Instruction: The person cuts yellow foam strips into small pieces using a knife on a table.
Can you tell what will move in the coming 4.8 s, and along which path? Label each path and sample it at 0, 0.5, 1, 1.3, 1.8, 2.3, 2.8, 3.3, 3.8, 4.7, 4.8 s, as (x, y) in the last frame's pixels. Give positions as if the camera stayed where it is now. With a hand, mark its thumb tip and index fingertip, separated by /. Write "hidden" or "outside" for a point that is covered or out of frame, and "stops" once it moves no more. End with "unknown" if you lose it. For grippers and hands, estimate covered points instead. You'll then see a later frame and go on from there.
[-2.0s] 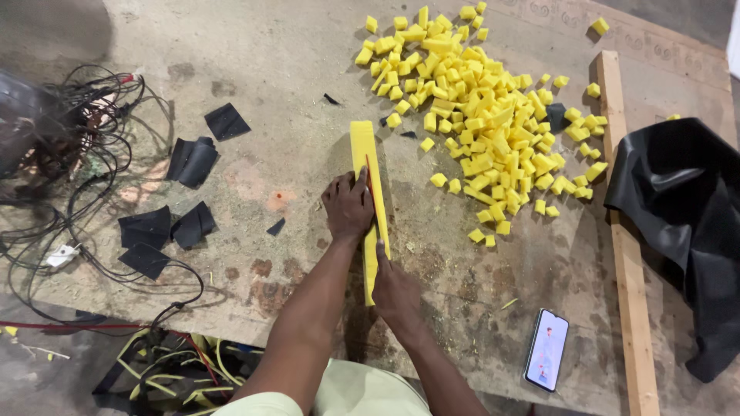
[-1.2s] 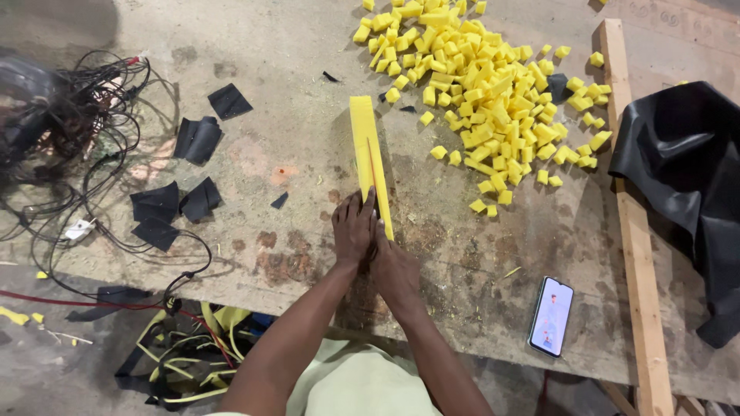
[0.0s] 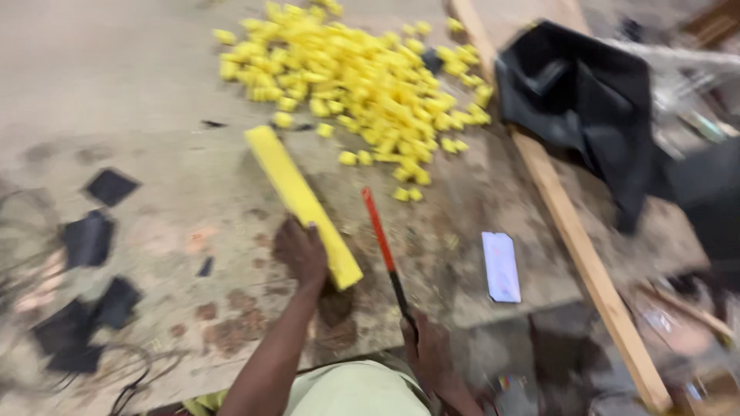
red-bladed knife with black handle: (390, 263) (283, 137) (274, 135) (326, 230) (293, 179) (382, 331) (428, 290) (328, 185) (261, 123) (264, 126) (279, 150)
left hand: (313, 225)/(288, 215) (277, 157)/(269, 136) (277, 153)/(265, 132) (277, 150)/(265, 129) (287, 179)/(278, 158) (293, 181)/(279, 161) (301, 181)/(277, 166) (291, 178)/(267, 168) (270, 144)/(258, 122) stops
right hand: (404, 325)/(408, 311) (304, 185)/(306, 158) (296, 177)/(289, 151) (344, 276)/(337, 240) (315, 220)/(303, 188) (407, 385)/(397, 350) (422, 351)/(435, 330) (351, 242)/(353, 216) (287, 166)/(281, 141) (292, 170)/(278, 141) (311, 194)/(294, 164)

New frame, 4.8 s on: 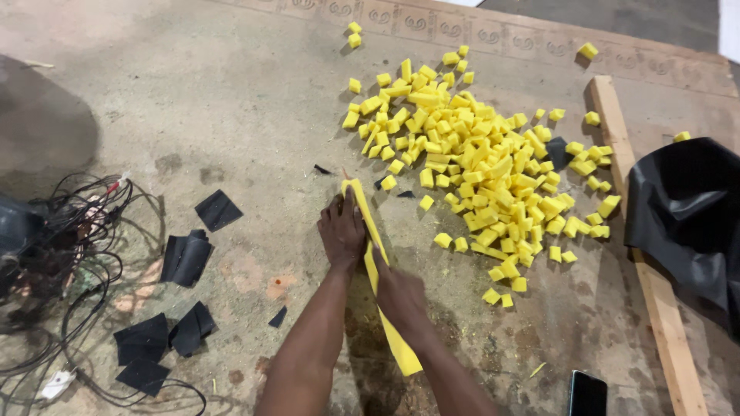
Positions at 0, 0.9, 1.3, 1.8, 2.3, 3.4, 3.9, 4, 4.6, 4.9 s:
red-bladed knife with black handle: (364, 225) (378, 269) (379, 267) (377, 268) (381, 270) (378, 270) (378, 273) (378, 275) (379, 277) (399, 311)
left hand: (356, 210)/(347, 187) (357, 222)/(348, 198) (376, 279)/(360, 254) (375, 280)/(358, 255) (390, 316)/(367, 290) (391, 313)/(368, 290) (382, 303)/(365, 286) (371, 287)/(354, 268) (377, 284)/(366, 261) (379, 286)/(366, 261)
right hand: (388, 280)/(376, 244) (399, 329)/(392, 292) (400, 312)/(397, 282) (393, 322)/(392, 290) (403, 322)/(401, 289) (402, 323)/(397, 294) (400, 323)/(394, 296) (403, 327)/(394, 298) (404, 315)/(391, 286) (423, 370)/(418, 338)

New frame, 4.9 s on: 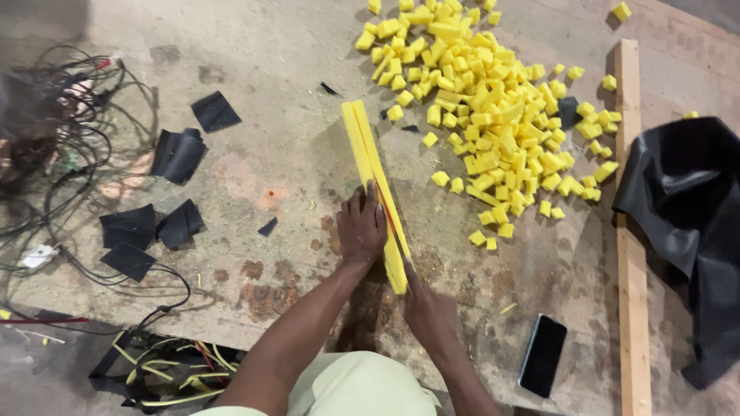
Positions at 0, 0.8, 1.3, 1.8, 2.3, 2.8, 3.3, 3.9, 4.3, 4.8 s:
red-bladed knife with black handle: (394, 235) (393, 246) (435, 374) (374, 135) (371, 144) (379, 181) (381, 196) (392, 245) (392, 246) (388, 229)
left hand: (378, 209)/(369, 184) (377, 209)/(365, 183) (377, 212)/(368, 186) (383, 209)/(374, 182) (363, 143)/(358, 123) (367, 143)/(361, 118) (363, 142)/(355, 115) (361, 144)/(354, 116) (377, 189)/(365, 162) (376, 204)/(365, 178)
right hand: (408, 290)/(408, 261) (402, 290)/(402, 265) (428, 388)/(433, 364) (383, 186)/(387, 160) (384, 193)/(380, 165) (393, 231)/(388, 200) (396, 247)/(390, 218) (406, 295)/(402, 261) (407, 300)/(404, 269) (405, 282)/(399, 249)

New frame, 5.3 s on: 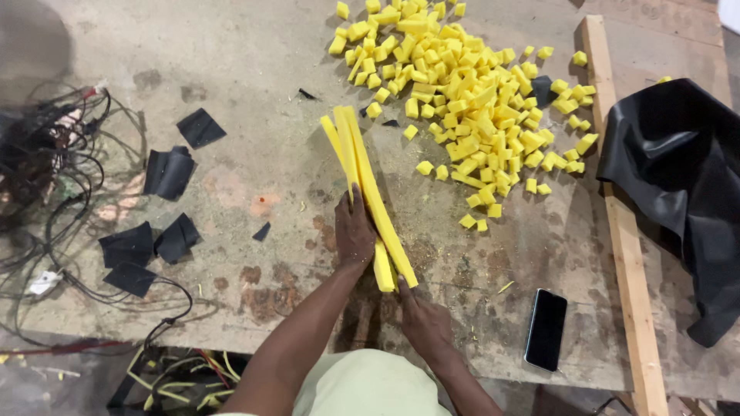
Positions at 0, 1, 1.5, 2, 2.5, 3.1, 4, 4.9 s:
long yellow foam strip: (369, 200) (384, 201) (315, 200) (318, 221) (318, 228) (314, 229) stops
red-bladed knife with black handle: (390, 257) (453, 354) (498, 328) (440, 230) (410, 185) (403, 192) (406, 222) (397, 186)
left hand: (366, 221)/(352, 187) (398, 202)/(358, 167) (323, 209)/(355, 187) (403, 229)/(396, 185) (403, 214)/(401, 196) (397, 209)/(398, 200) (397, 209)/(392, 199) (390, 210)/(390, 203)
right hand: (413, 309)/(405, 286) (459, 368)/(462, 350) (475, 372)/(489, 363) (434, 288)/(448, 268) (413, 234)/(422, 211) (405, 253)/(403, 229) (412, 279)/(415, 253) (399, 236)/(404, 212)

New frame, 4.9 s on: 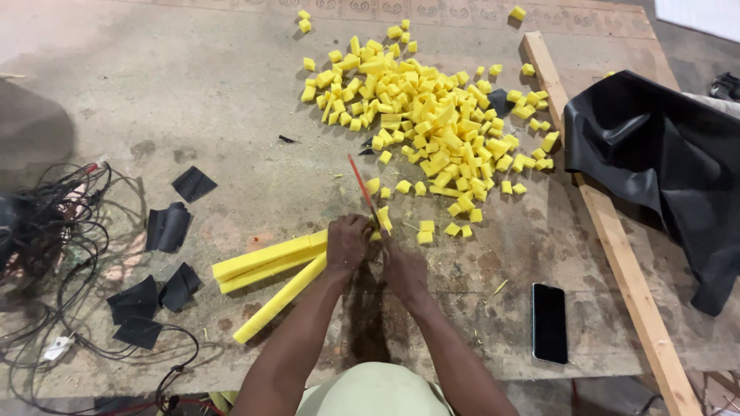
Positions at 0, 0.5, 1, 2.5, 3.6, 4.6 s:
red-bladed knife with black handle: (371, 206) (364, 209) (388, 282) (407, 230) (364, 227) (360, 219)
left hand: (369, 229)/(367, 223) (370, 228)/(369, 225) (369, 227)/(365, 221) (362, 245)/(357, 223) (359, 237)/(362, 233) (362, 239)/(358, 224)
right hand: (382, 252)/(383, 229) (389, 258)/(381, 232) (407, 335)/(404, 316) (422, 283)/(427, 260) (381, 285)/(383, 264) (394, 260)/(385, 240)

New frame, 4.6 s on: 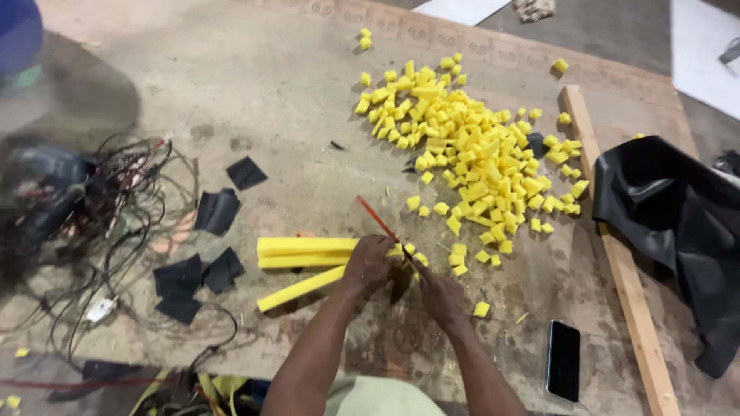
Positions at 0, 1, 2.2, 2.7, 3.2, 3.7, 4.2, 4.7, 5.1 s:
long yellow foam strip: (324, 259) (320, 259) (324, 256) (323, 253) (326, 257) (297, 229) (289, 219) stops
red-bladed knife with black handle: (392, 236) (421, 257) (399, 297) (392, 231) (394, 301) (363, 192) (348, 189) (349, 192) (352, 197)
left hand: (394, 255)/(392, 241) (381, 266)/(380, 243) (382, 257)/(385, 251) (384, 255)/(385, 249) (378, 263)/(386, 248) (353, 233)/(355, 213) (336, 224)/(344, 207) (340, 229)/(343, 209) (343, 225)/(344, 210)
right hand: (419, 279)/(413, 259) (420, 310)/(430, 290) (401, 351)/(406, 327) (392, 277)/(397, 258) (390, 352)/(399, 333) (360, 243)/(373, 221) (352, 233)/(358, 214) (347, 235)/(358, 215) (357, 242)/(359, 222)

